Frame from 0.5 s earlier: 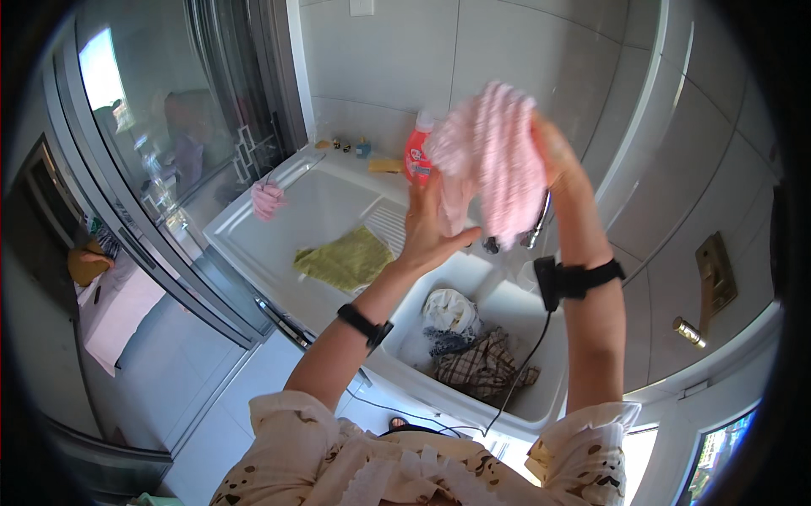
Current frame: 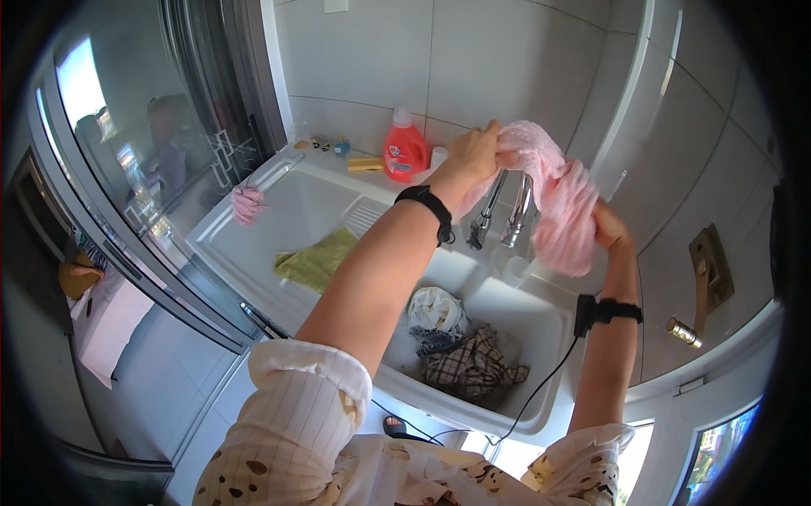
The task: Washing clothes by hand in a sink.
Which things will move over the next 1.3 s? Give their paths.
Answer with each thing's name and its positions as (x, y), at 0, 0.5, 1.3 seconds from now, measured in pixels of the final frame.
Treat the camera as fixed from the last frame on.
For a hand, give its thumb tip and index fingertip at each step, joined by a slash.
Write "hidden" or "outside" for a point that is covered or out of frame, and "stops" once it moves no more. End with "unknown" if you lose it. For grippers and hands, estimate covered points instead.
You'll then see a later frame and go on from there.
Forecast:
pink towel: (551, 192) (515, 189) (459, 233)
left hand: (497, 148)/(490, 119) (467, 211)/(451, 166) (280, 458)/(281, 448)
right hand: (579, 189)/(565, 187) (533, 232)/(537, 224) (311, 436)/(318, 425)

